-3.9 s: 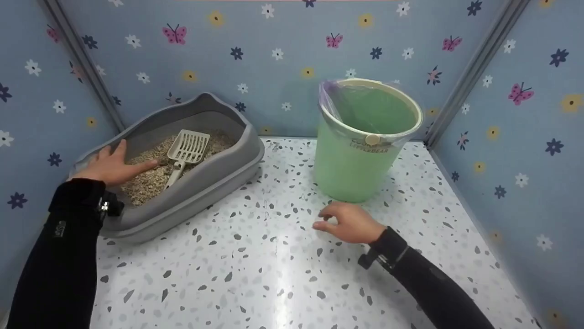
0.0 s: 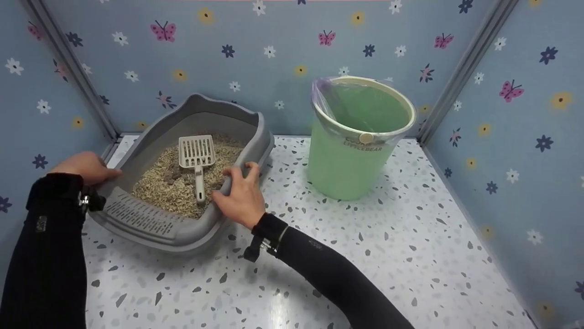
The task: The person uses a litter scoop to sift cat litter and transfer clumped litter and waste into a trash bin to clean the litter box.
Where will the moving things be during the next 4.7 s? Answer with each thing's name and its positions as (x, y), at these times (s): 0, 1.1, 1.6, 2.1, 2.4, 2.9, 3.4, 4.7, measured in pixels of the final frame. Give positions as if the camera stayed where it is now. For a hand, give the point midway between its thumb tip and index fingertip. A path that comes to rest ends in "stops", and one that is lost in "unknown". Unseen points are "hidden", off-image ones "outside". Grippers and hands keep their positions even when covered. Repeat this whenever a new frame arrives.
gray litter box: (185, 174) (228, 179) (246, 182) (255, 188) stops
white slotted litter scoop: (197, 156) (197, 156) (197, 156) (197, 156) (197, 156) (197, 156) (197, 156) (244, 171)
left hand: (106, 174) (164, 182) (182, 190) (193, 199) (196, 204) (198, 183) stops
right hand: (215, 178) (274, 180) (291, 184) (303, 190) (306, 192) (308, 190) (299, 170) (267, 184)

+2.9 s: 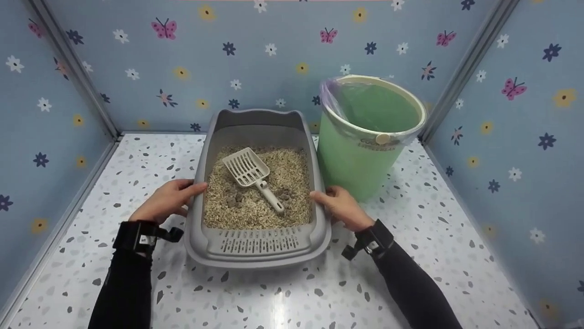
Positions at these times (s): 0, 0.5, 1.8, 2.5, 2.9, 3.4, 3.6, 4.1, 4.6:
white slotted litter scoop: (249, 171) (249, 171) (246, 169) (259, 161) (274, 174) (294, 183) (300, 185) (300, 190) (295, 193)
right hand: (309, 189) (301, 168) (268, 182) (275, 164) (288, 161) (297, 152) (296, 151) (294, 158) (290, 172)

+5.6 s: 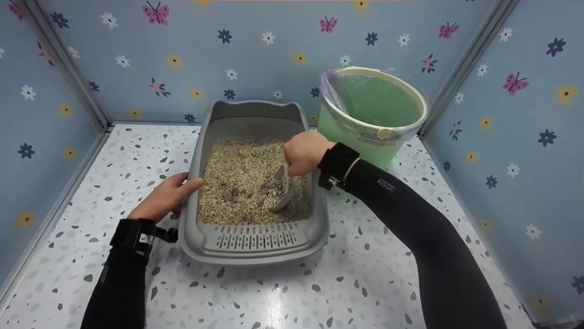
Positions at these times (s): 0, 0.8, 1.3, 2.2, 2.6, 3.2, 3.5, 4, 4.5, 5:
white slotted litter scoop: (284, 189) (268, 192) (247, 197) (231, 195) (238, 194) (234, 190) (234, 189) (233, 185) (230, 191) (227, 196)
bunch of gray litter clumps: (254, 192) (248, 193) (235, 193) (221, 191) (227, 191) (227, 190) (229, 191) (227, 187) (228, 192) (226, 195)
right hand: (291, 162) (279, 176) (257, 187) (242, 186) (246, 183) (243, 180) (243, 180) (241, 174) (243, 181) (242, 190)

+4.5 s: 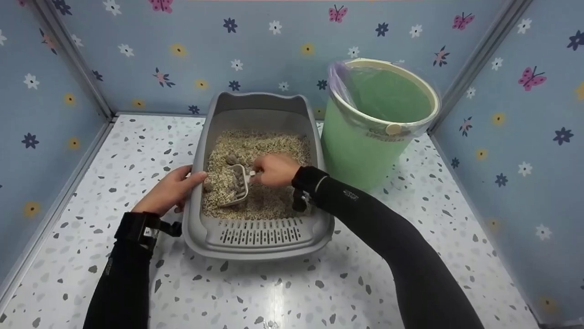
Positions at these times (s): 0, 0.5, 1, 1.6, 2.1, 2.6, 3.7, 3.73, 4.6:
white slotted litter scoop: (235, 185) (231, 189) (232, 198) (229, 191) (229, 192) (230, 183) (229, 179) (229, 179) (231, 174)
bunch of gray litter clumps: (233, 186) (230, 189) (229, 197) (228, 190) (229, 192) (230, 183) (229, 179) (229, 179) (231, 173)
right hand: (247, 175) (246, 184) (249, 190) (249, 183) (247, 187) (247, 181) (244, 176) (243, 175) (250, 174)

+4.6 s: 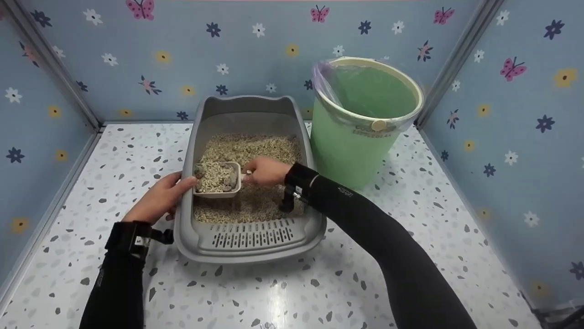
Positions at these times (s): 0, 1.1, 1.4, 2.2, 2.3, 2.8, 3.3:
white slotted litter scoop: (221, 178) (248, 144) (251, 140) (264, 172) (266, 176) (263, 168) (266, 166)
bunch of gray litter clumps: (221, 177) (248, 143) (250, 139) (262, 172) (265, 177) (261, 168) (265, 167)
right hand: (241, 177) (267, 160) (270, 159) (283, 170) (285, 172) (285, 170) (290, 170)

